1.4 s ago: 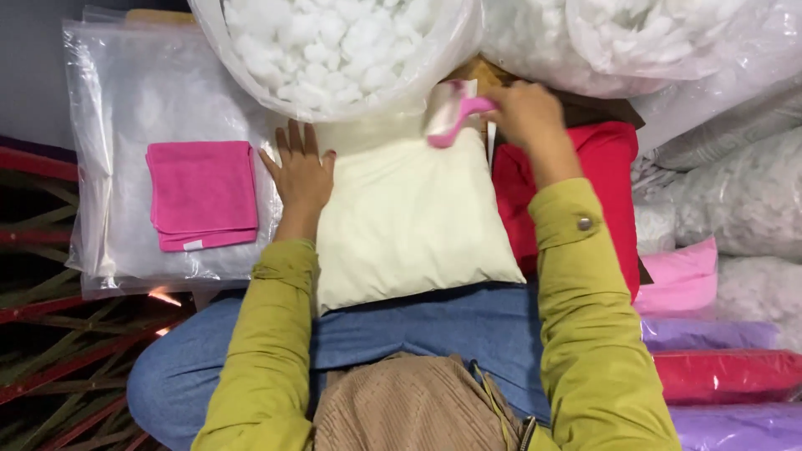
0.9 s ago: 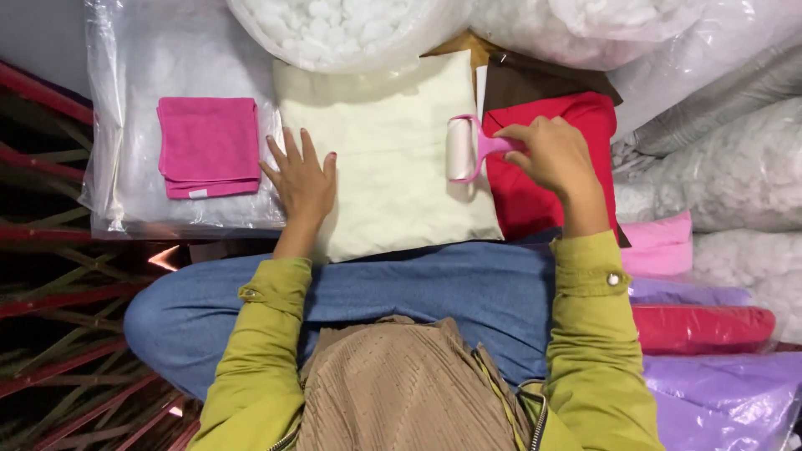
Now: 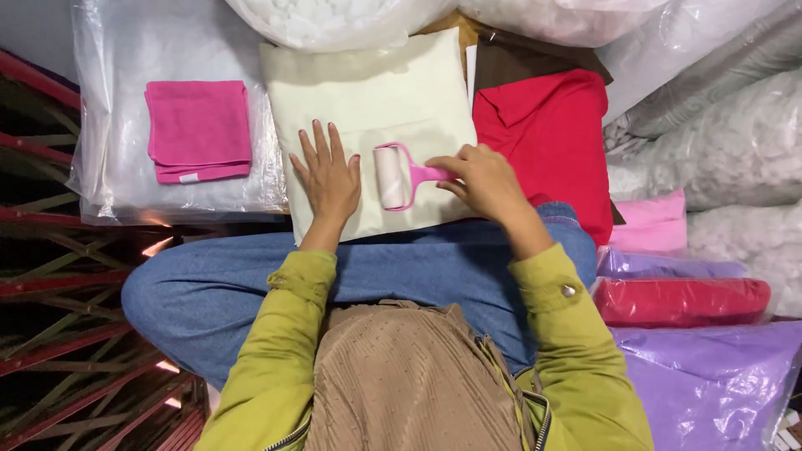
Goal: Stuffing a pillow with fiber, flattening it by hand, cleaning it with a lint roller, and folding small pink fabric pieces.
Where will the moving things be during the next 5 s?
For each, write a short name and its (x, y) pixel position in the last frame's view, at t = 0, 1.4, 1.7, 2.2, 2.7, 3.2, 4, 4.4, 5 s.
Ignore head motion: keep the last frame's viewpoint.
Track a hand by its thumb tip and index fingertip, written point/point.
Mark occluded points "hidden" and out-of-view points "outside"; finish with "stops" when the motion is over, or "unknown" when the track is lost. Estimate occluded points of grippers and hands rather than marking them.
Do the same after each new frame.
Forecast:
pink lint roller: (407, 175) (465, 53) (480, 29) (425, 137) (445, 181) (477, 134) (481, 73) (482, 52) (453, 163)
left hand: (355, 155)/(332, 127) (314, 84)/(281, 63) (324, 80)/(293, 54) (357, 137)/(323, 109) (362, 169)/(339, 138) (313, 148)/(276, 118) (290, 80)/(256, 56) (310, 75)/(276, 52) (342, 156)/(309, 129)
right hand: (440, 184)/(432, 166) (499, 44)/(498, 24) (512, 28)/(515, 6) (460, 138)/(452, 120) (480, 182)/(471, 167) (511, 135)/(504, 120) (521, 64)/(514, 43) (523, 55)/(517, 27) (492, 166)/(483, 149)

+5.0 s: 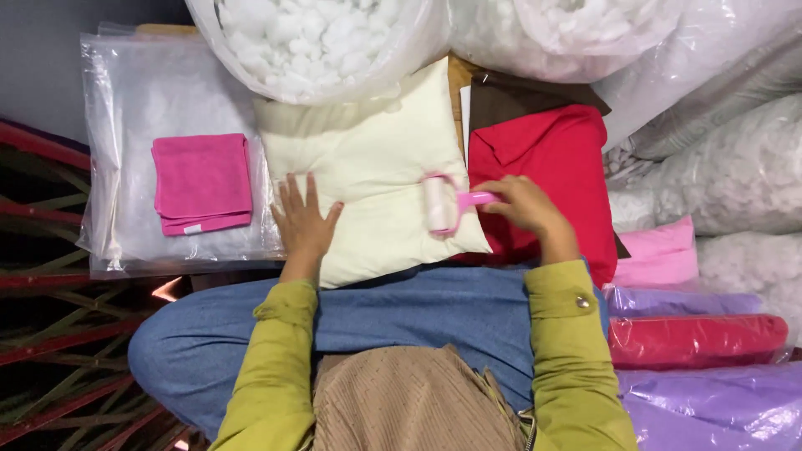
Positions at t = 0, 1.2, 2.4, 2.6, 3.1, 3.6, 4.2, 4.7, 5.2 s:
pink lint roller: (451, 203) (508, 177) (508, 177) (508, 177) hidden hidden hidden hidden hidden
cream pillow: (370, 178) (370, 178) (378, 170) (393, 175) (557, 148) (520, 161) (532, 155) stops
left hand: (342, 203)/(310, 177) (360, 153)/(334, 125) (362, 170)/(357, 164) (382, 183)/(379, 167) (538, 151)/(539, 114) (489, 181)/(486, 154) (398, 259)/(400, 243) (390, 241)/(391, 241) (308, 54)/(289, 17)
right hand: (488, 210)/(478, 193) (390, 135)/(404, 114) (390, 159)/(398, 162) (420, 154)/(424, 160) (594, 128)/(600, 130) (500, 165)/(521, 143) (418, 258)/(415, 238) (408, 238)/(407, 241) unknown

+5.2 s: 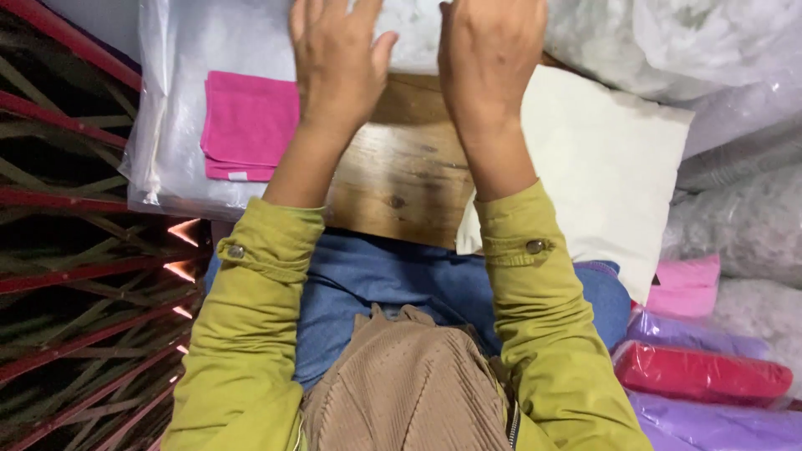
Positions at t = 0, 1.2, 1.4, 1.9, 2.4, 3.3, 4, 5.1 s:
folded pink cloth: (253, 125) (278, 119) (345, 152) (458, 133) (474, 141) stops
clear plastic bag: hidden hidden hidden hidden (242, 109) (250, 134) (328, 172) (381, 169)
left hand: (387, 40)/outside (291, 131)/(299, 125) (328, 155)/(338, 145) (392, 152)/(386, 130) (287, 130)/(258, 112) (276, 129)/(240, 116) (323, 179)/(308, 148) (412, 177)/(391, 141)

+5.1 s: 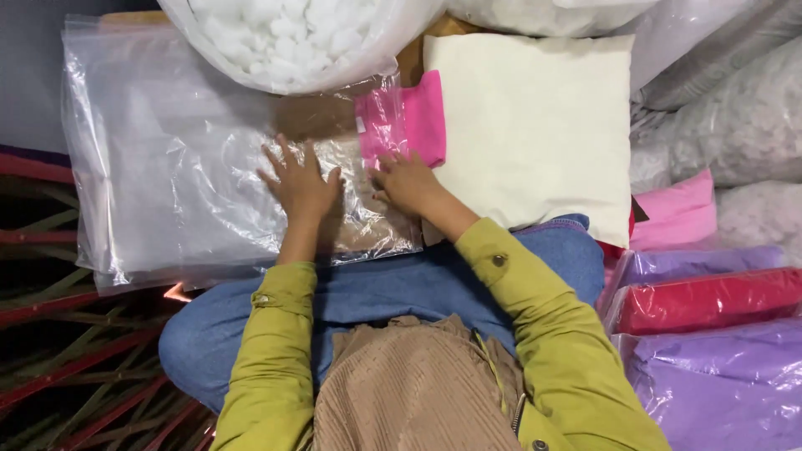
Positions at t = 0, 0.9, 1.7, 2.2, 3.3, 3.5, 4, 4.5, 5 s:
cream pillow: (529, 135) (529, 135) (529, 135) (529, 135) (511, 128) (500, 120) (568, 104) (556, 127) (560, 141)
folded pink cloth: (402, 123) (385, 119) (347, 189) (360, 168) (385, 169) (385, 169) (385, 169) (385, 169) (359, 194)
clear plastic bag: (301, 175) (273, 157) (283, 186) (290, 189) (341, 155) (341, 155) (341, 155) (341, 155) (323, 184)
left hand: (340, 174)/(311, 148) (428, 144)/(426, 123) (288, 219)/(298, 199) (311, 208)/(288, 187) (516, 163)/(500, 116) (493, 148)/(490, 121) (560, 109)/(560, 85) (498, 162)/(494, 132) (334, 204)/(318, 183)
right hand: (378, 196)/(372, 170) (441, 137)/(432, 105) (341, 238)/(344, 211) (347, 199)/(337, 174) (533, 162)/(563, 121) (523, 157)/(538, 126) (626, 98)/(636, 81) (553, 149)/(560, 122) (355, 228)/(353, 191)

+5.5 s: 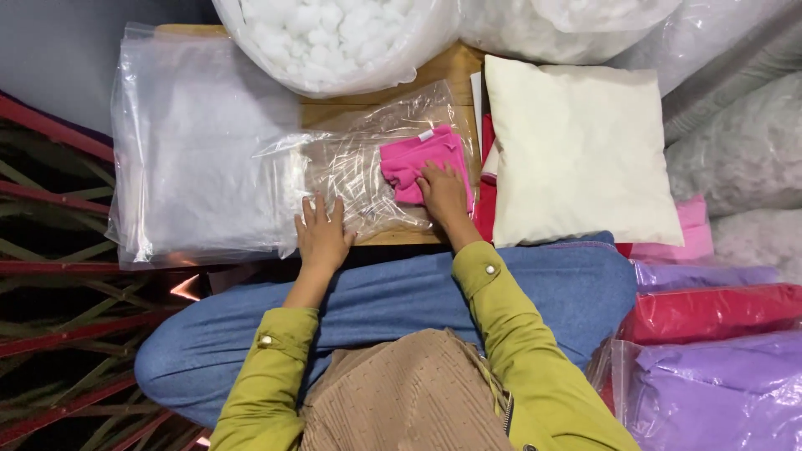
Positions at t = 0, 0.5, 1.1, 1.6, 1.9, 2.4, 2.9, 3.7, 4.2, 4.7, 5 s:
folded pink cloth: (424, 167) (435, 177) (381, 113) (375, 156) (441, 167) (417, 197) (365, 164) (399, 134) (397, 206) (436, 180) (372, 150)
clear plastic bag: (357, 173) (337, 181) (365, 166) stops
left hand: (353, 231)/(338, 199) (339, 209)/(323, 202) (305, 154)/(277, 136) (336, 185)/(311, 166) (332, 202)/(305, 184) (357, 218)/(332, 196) (336, 182)/(316, 158) (336, 169)/(315, 147) (351, 215)/(331, 191) (329, 197)/(304, 180) (334, 174)/(310, 157)
right hand: (414, 181)/(415, 172) (418, 178)/(428, 166) (371, 148)/(357, 126) (376, 182)/(370, 160) (425, 190)/(418, 166) (408, 220)/(399, 200) (365, 183)/(361, 162) (399, 169)/(391, 142) (402, 225)/(378, 206) (419, 196)/(414, 173) (372, 176)/(354, 153)

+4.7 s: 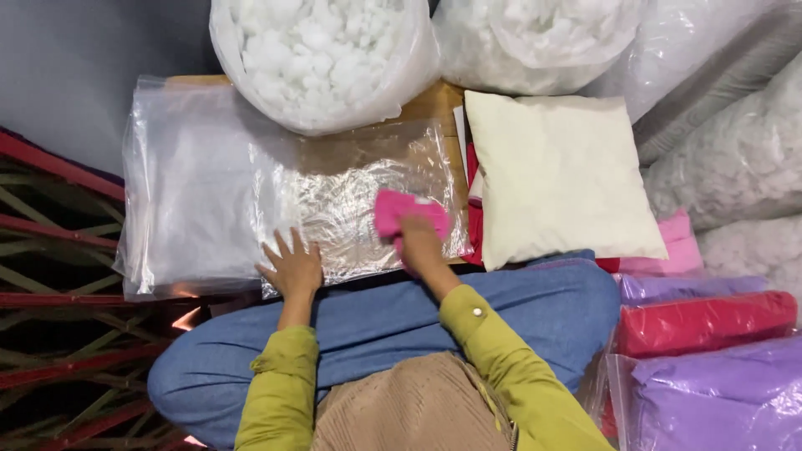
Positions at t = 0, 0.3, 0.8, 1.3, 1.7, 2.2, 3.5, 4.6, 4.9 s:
folded pink cloth: (411, 219) (357, 201) (348, 170) (392, 200) (396, 232) (437, 201) (428, 197) (363, 202) (397, 166)
left hand: (316, 236)/(293, 221) (321, 216)/(300, 200) (294, 177)/(280, 163) (315, 216)/(295, 201) (327, 248)/(308, 229) (298, 232)/(269, 220) (298, 211)/(272, 198) (320, 209)/(306, 192) (291, 185)/(274, 170)
right hand: (400, 236)/(394, 215) (356, 218)/(340, 197) (349, 188)/(333, 178) (386, 220)/(381, 200) (393, 255)/(383, 237) (418, 221)/(407, 203) (410, 207)/(414, 196) (362, 212)/(345, 196) (383, 180)/(370, 163)

